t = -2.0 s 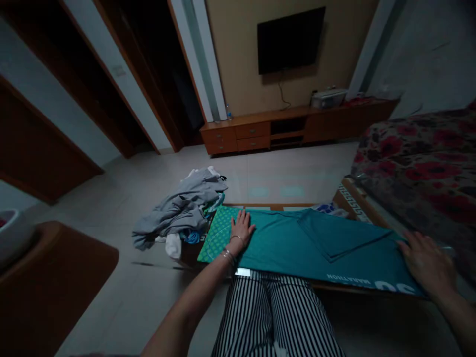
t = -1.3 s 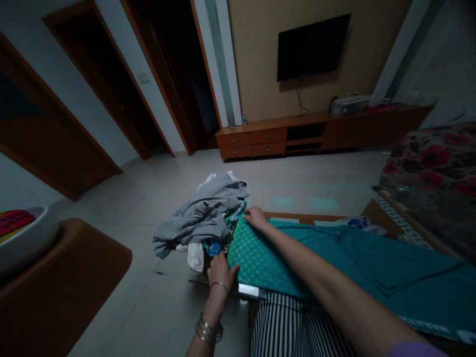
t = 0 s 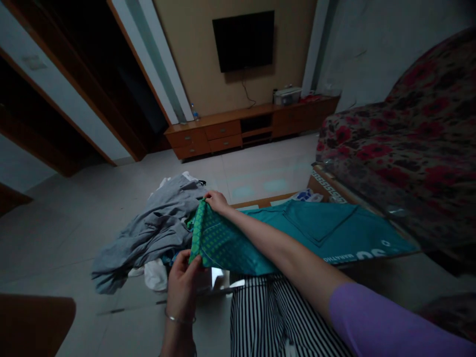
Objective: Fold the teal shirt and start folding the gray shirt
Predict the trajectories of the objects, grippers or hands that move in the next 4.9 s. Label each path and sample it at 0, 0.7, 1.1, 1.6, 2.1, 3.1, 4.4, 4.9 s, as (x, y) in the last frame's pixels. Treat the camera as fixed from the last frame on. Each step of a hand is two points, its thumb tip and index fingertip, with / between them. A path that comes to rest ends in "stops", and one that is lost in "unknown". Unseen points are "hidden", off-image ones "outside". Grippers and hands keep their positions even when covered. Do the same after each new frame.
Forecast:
teal shirt: (297, 234) (328, 216) (333, 223) (331, 221) (340, 222) (329, 227) (338, 226) (338, 225)
left hand: (203, 255)/(198, 256) (384, 234)/(378, 230) (409, 250)/(414, 244) (419, 248)/(423, 243) (397, 241)/(401, 227) (280, 209)/(270, 200) (332, 266)/(331, 243) (317, 264)/(329, 247)
right hand: (207, 199)/(204, 199) (329, 169)/(331, 174) (362, 189)/(351, 183) (361, 189)/(353, 183) unknown

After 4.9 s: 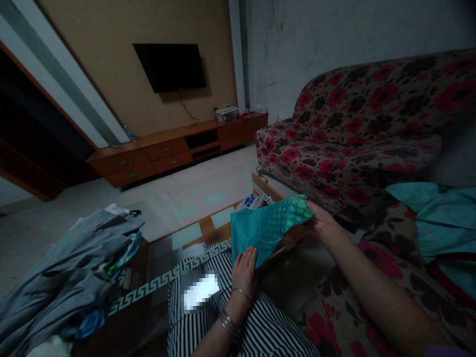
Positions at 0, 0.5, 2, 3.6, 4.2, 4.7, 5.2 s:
teal shirt: (262, 228) (293, 220) (261, 221) (263, 236) (269, 201) (267, 185) (266, 183)
left hand: (249, 270)/(257, 250) (267, 270)/(272, 256) (250, 261)/(253, 257) (243, 208)/(240, 201) (251, 180)/(246, 176) (248, 165)/(244, 163) (238, 165)/(235, 162)

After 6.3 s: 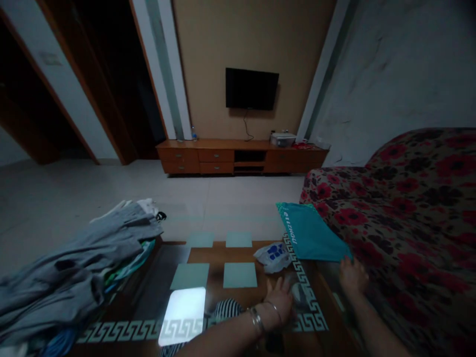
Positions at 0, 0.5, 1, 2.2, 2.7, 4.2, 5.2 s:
gray shirt: (71, 268) (71, 268) (113, 297) (174, 330) (191, 356) (206, 342) (198, 353)
left hand: (302, 322)/(299, 297) (104, 337)/(122, 309) outside unknown

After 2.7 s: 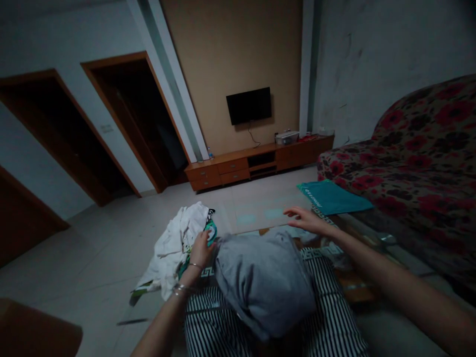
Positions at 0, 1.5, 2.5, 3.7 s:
gray shirt: (264, 278) (269, 285) (267, 286) (233, 205)
left hand: (215, 246)/(214, 237) (225, 276)/(227, 276) (229, 276)/(229, 275) (155, 160)/(154, 159)

